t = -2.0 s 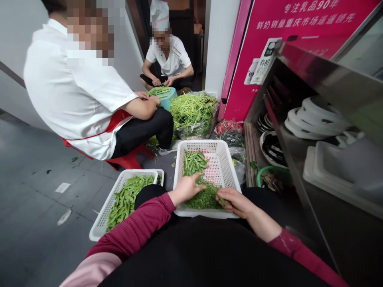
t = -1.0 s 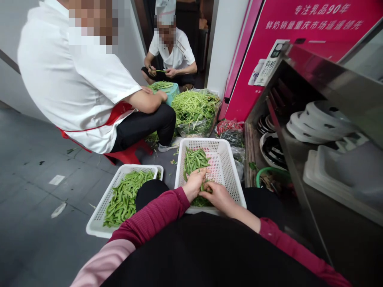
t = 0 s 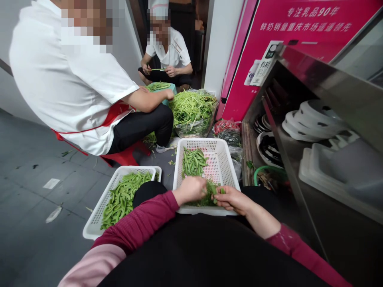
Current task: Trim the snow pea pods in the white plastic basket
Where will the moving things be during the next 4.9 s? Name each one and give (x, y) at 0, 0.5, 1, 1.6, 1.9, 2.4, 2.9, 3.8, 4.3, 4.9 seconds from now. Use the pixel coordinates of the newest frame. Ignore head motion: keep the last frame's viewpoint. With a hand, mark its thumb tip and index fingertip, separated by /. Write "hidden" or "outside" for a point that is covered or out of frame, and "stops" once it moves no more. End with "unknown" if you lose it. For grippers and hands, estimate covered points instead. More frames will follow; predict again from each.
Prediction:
handful of snow pea pods: (218, 192) (220, 200) (217, 178) (209, 185) (219, 184) (215, 188) (225, 185) (234, 182) (211, 190) (216, 195)
left hand: (201, 188)/(201, 188) (205, 195)/(207, 195) (213, 177)/(210, 185) (208, 173)/(209, 184) (206, 180)/(207, 185) (209, 188)/(209, 192) (206, 195)/(210, 193) (209, 178)/(212, 190) (211, 175)/(213, 183) (209, 193)/(210, 195)
right hand: (214, 195)/(216, 197) (216, 200)/(218, 204) (222, 175)/(219, 178) (202, 188)/(207, 189) (211, 184)/(217, 187) (210, 191)/(215, 193) (216, 183)/(222, 187) (229, 175)/(227, 175) (209, 182)/(210, 186) (212, 183)/(216, 188)

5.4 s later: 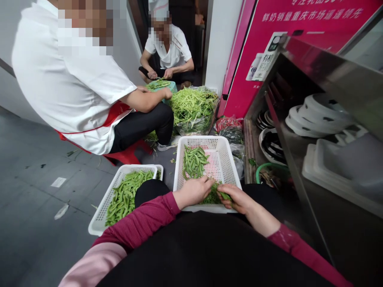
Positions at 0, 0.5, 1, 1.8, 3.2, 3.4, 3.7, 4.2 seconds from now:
handful of snow pea pods: (224, 195) (218, 180) (221, 185) (225, 194) hidden (214, 161) (216, 168) (222, 186)
left hand: (207, 189)/(211, 183) (209, 181)/(210, 189) (200, 196)/(205, 196) (208, 192)/(206, 195) (200, 197)/(207, 190) (198, 185)/(202, 187) (201, 192)/(205, 194) (210, 186)/(209, 189)
right hand: (217, 188)/(221, 196) (214, 176)/(215, 180) (203, 166)/(204, 165) (214, 189)/(219, 192) (205, 159)/(206, 157) (209, 162)/(209, 163) (204, 161)/(204, 159) (214, 180)/(214, 181)

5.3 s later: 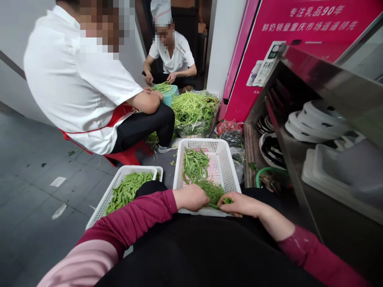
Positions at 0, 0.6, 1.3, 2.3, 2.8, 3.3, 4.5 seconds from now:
handful of snow pea pods: (226, 201) (215, 166) (218, 180) (223, 193) (222, 178) hidden (221, 184)
left hand: (206, 203)/(203, 205) (199, 204)/(203, 202) (205, 185)/(205, 186) (207, 191)/(209, 185) (207, 181)/(208, 189) (200, 198)/(201, 201) (198, 177)/(204, 169)
right hand: (222, 210)/(220, 209) (208, 166)/(210, 166) (210, 174)/(212, 175) (216, 190)/(215, 188) (218, 166)/(217, 170) (205, 162)/(206, 160) (212, 183)/(216, 182)

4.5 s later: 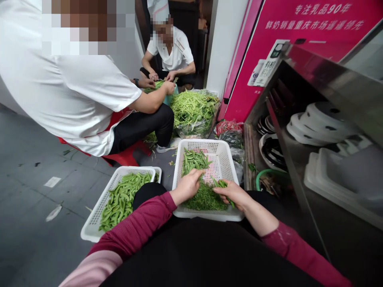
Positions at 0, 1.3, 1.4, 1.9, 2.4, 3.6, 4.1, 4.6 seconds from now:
handful of snow pea pods: (223, 190) (213, 164) (216, 170) (216, 189) (224, 198) (217, 189) (223, 167) (213, 165)
right hand: (213, 189)/(217, 187) (208, 162)/(209, 164) (210, 166)/(212, 170) (210, 177)/(212, 182) (214, 195)/(213, 193) (210, 192)/(208, 190) (215, 163)/(216, 162) (210, 169)/(210, 168)

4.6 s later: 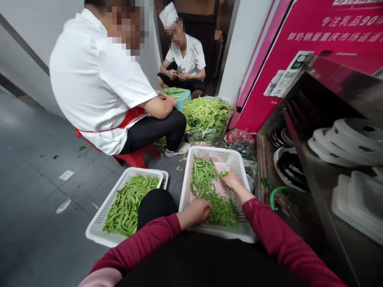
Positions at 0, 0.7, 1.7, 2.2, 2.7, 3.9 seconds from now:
handful of snow pea pods: (224, 175) (226, 204) (229, 219) (232, 181) (221, 191) (251, 202)
left hand: (207, 210)/(213, 211) (220, 197)/(216, 199) (220, 218)/(215, 221) (204, 215)/(212, 211) (209, 200)/(211, 203) (211, 218)/(213, 211)
right hand: (220, 179)/(221, 178) (229, 207)/(220, 199) (234, 220)/(223, 216) (226, 185)/(225, 182) (219, 195)/(216, 192) (245, 195)/(243, 191)

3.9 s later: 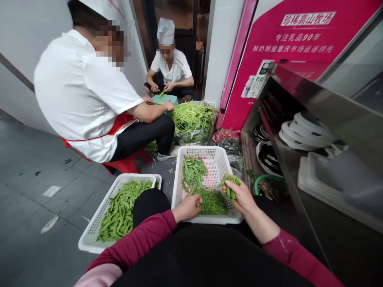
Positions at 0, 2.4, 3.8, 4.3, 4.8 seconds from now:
few snow pea pods: hidden (209, 171) (210, 193) hidden hidden
right hand: (226, 180)/(225, 178) (207, 174)/(208, 174) (210, 196)/(208, 200) (208, 171)/(206, 169) unknown

